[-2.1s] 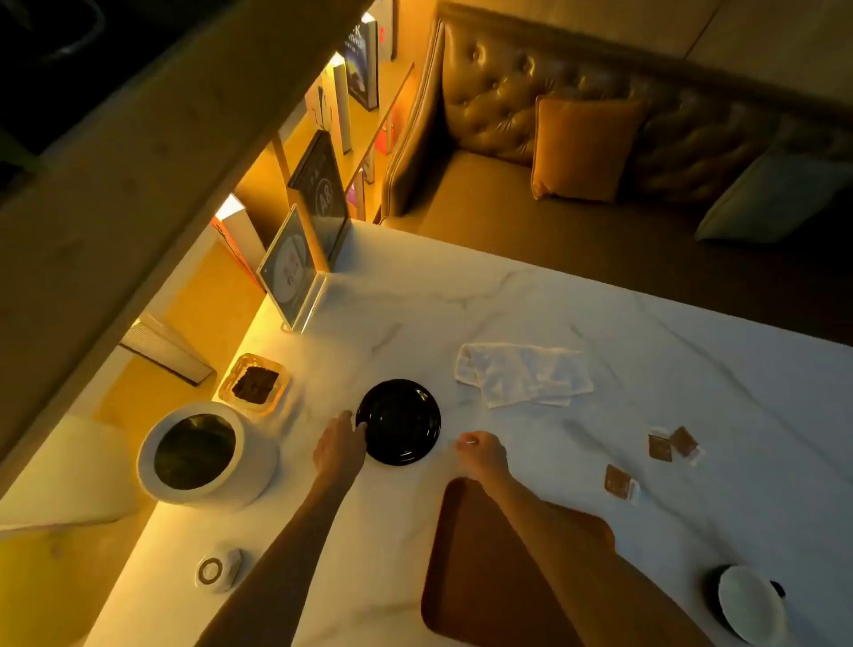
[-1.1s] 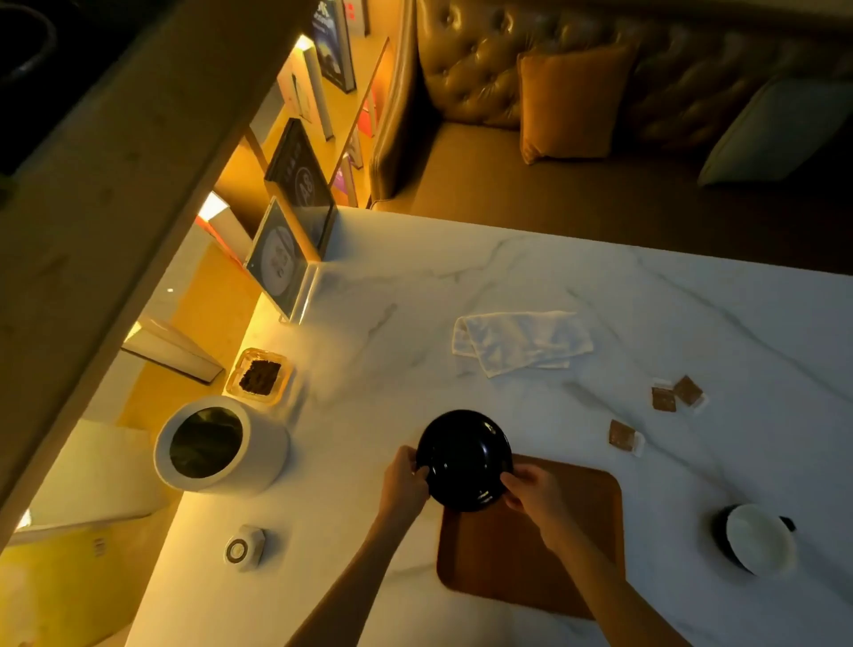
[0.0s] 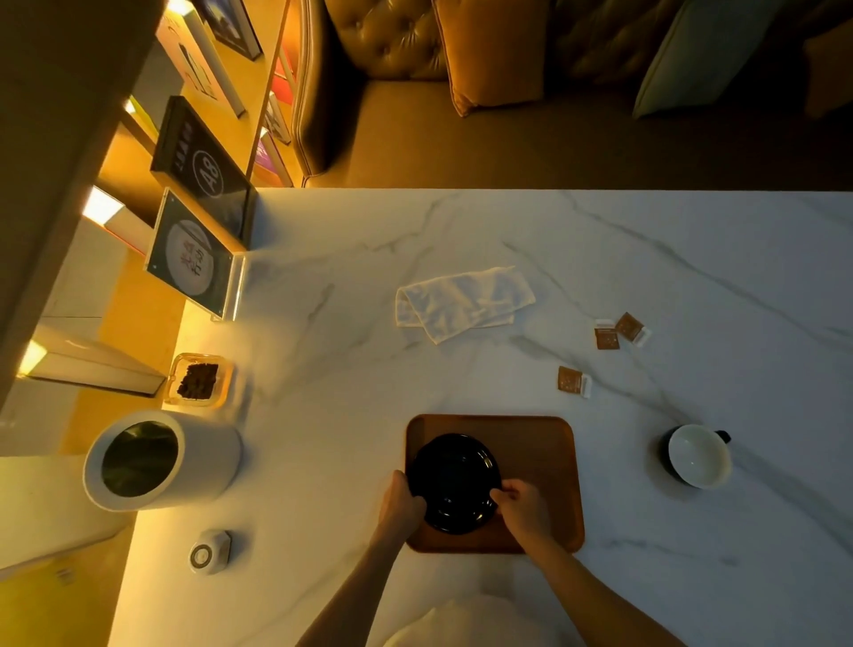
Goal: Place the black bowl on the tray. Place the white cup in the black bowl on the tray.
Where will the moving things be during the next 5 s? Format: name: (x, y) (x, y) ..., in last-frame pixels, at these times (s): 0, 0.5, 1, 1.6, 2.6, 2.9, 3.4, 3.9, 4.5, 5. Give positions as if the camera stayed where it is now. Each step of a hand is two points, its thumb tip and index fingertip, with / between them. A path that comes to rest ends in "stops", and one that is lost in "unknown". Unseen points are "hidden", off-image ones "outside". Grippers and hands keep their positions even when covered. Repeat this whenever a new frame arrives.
white cup with black handle: (697, 455) (697, 455) (697, 455) (697, 455) (702, 457) (692, 455) (686, 473) (587, 527) (549, 527) (512, 511)
left hand: (417, 502)/(411, 488) (417, 501)/(404, 494) (449, 543)/(442, 521) (572, 558)/(564, 541) (693, 468)/(663, 450) (686, 462)/(669, 438) (684, 494)/(663, 463) (602, 572)/(562, 537) (557, 574)/(524, 528) (513, 553)/(485, 511)
right hand: (494, 492)/(497, 487) (496, 495)/(499, 486) (560, 540)/(563, 516) (680, 553)/(669, 534) (729, 475)/(726, 453) (720, 472)/(716, 449) (716, 488)/(707, 456) (618, 532)/(605, 501) (577, 535)/(568, 507) (541, 517)/(534, 485)

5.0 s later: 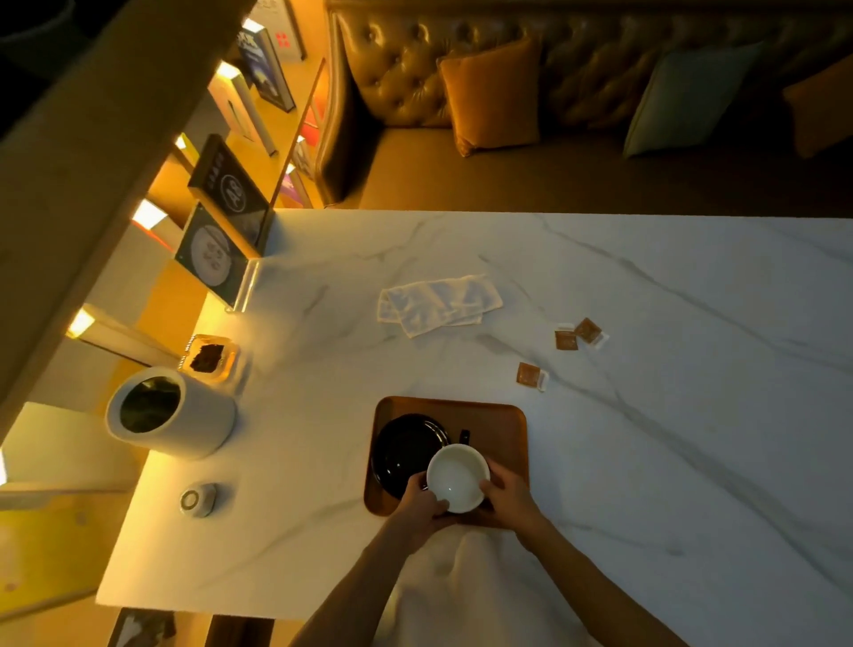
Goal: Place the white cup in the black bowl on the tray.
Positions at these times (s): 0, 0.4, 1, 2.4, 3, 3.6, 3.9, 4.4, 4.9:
white cup with black handle: (457, 478) (409, 464) (413, 456) stops
left hand: (450, 509)/(434, 477) (403, 497)/(391, 466) (406, 485)/(393, 457) (405, 490)/(404, 470) (397, 475)/(400, 464) (396, 473)/(396, 465) (373, 469)/(364, 456) (370, 509)/(352, 476) (360, 427)/(349, 403)
right hand: (480, 482)/(479, 456) (430, 470)/(432, 442) (433, 463)/(437, 439) (435, 459)/(438, 451) (434, 459)/(438, 451) (435, 458)/(440, 453) (461, 464)/(467, 454) (450, 511)/(473, 471) (459, 431)/(476, 409)

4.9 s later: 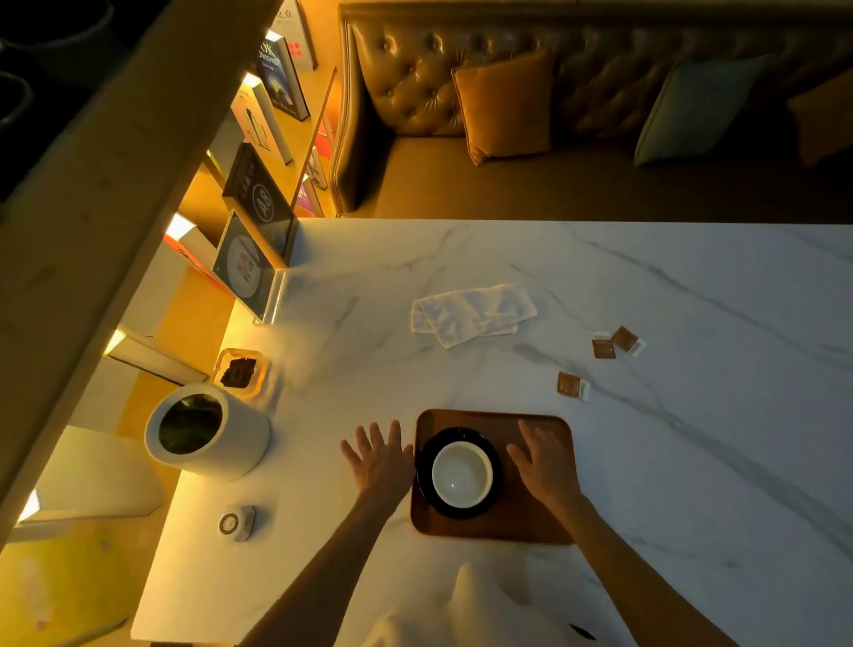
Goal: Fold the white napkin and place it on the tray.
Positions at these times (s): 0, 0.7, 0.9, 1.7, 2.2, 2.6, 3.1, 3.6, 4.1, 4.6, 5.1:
white cloth napkin: (472, 313) (472, 313) (473, 313) (440, 337) (431, 208) (428, 207) (344, 275) (270, 412) (253, 433) (271, 292) (355, 257)
left hand: (409, 443)/(394, 418) (436, 342)/(444, 320) (438, 345)/(444, 321) (420, 328)/(418, 331) (319, 180)/(341, 202) outside/(290, 40) outside/(242, 54) outside/(135, 185) outside/(134, 210) (16, 121)/(121, 161) (121, 28)/(168, 13)
right hand: (513, 445)/(525, 422) (446, 333)/(455, 326) (445, 338)/(459, 328) (439, 294)/(437, 295) (558, 117)/(549, 112) outside (220, 30)/outside unknown

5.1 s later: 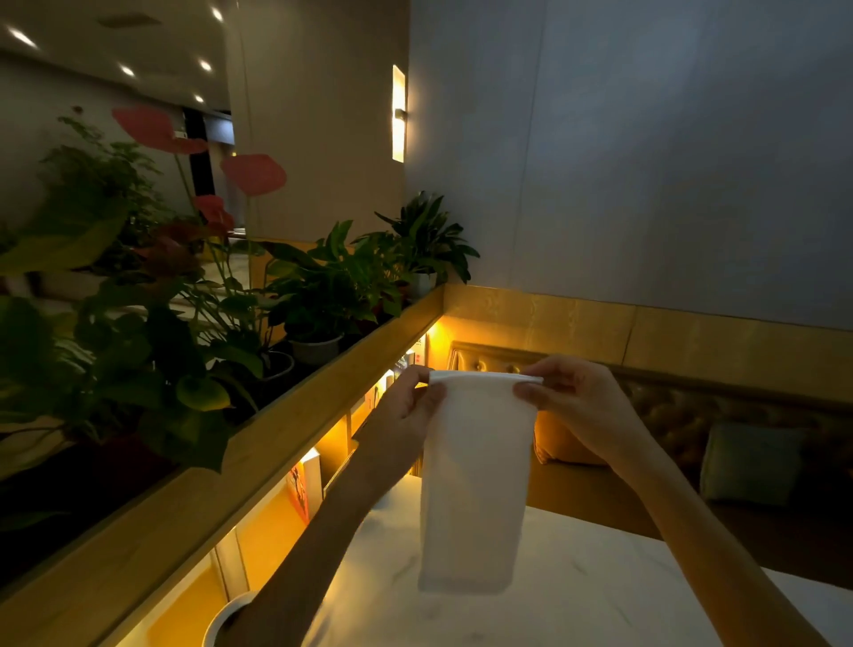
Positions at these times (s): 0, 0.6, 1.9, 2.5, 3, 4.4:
white cloth napkin: (475, 480) (456, 480) (521, 424) (512, 432) (508, 425) (480, 513)
left hand: (442, 383)/(452, 380) (452, 402)/(439, 387) (427, 431)/(430, 430) (416, 401)/(413, 402) (419, 382)/(413, 382) (477, 459)/(474, 459)
right hand: (520, 389)/(518, 377) (452, 378)/(446, 372) (604, 353)/(607, 340) (608, 382)/(611, 371) (607, 386)/(608, 380) (492, 470)/(490, 451)

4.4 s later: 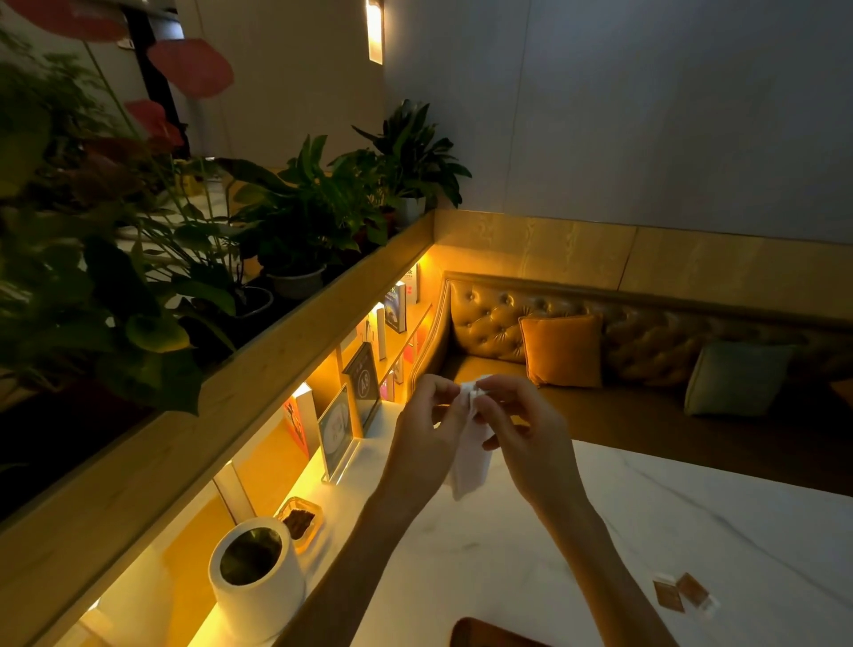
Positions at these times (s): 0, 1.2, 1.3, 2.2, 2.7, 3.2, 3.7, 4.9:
white cloth napkin: (471, 447) (480, 469) (480, 468) (492, 477) (486, 488) (489, 481) (497, 496) (524, 493)
left hand: (468, 392)/(464, 391) (465, 401)/(462, 396) (465, 403)/(463, 398) (484, 423)/(471, 414) (446, 437)/(447, 426) (444, 428)/(443, 424) (465, 475)/(454, 451) (460, 467)/(483, 445)
right hand: (484, 403)/(481, 383) (483, 423)/(484, 410) (483, 420)/(484, 408) (484, 418)/(490, 404) (529, 446)/(506, 447) (532, 438)/(512, 451) (540, 483)/(520, 466) (578, 487)/(563, 476)

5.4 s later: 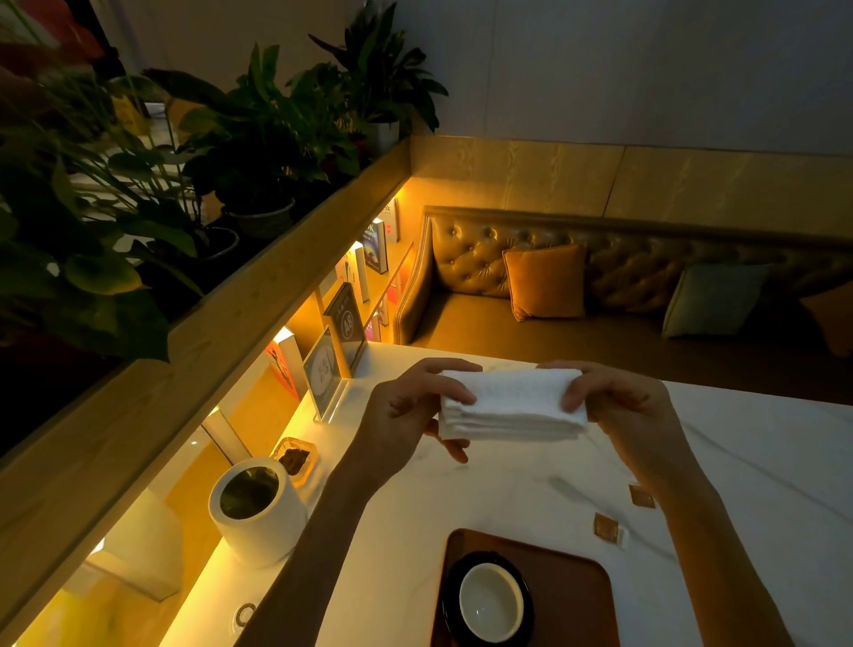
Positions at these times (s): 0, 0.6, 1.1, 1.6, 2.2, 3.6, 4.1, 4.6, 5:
white cloth napkin: (513, 404) (525, 396) (595, 520) outside outside outside outside outside outside
left hand: (445, 392)/(478, 391) (482, 414)/(482, 372) (558, 489)/(559, 492) (567, 634)/(566, 622) outside/(553, 636) outside/(556, 643) outside/(554, 646) outside/(559, 645) outside
right hand: (571, 398)/(568, 410) (572, 420)/(565, 379) (642, 512)/(629, 520) outside outside outside outside outside outside

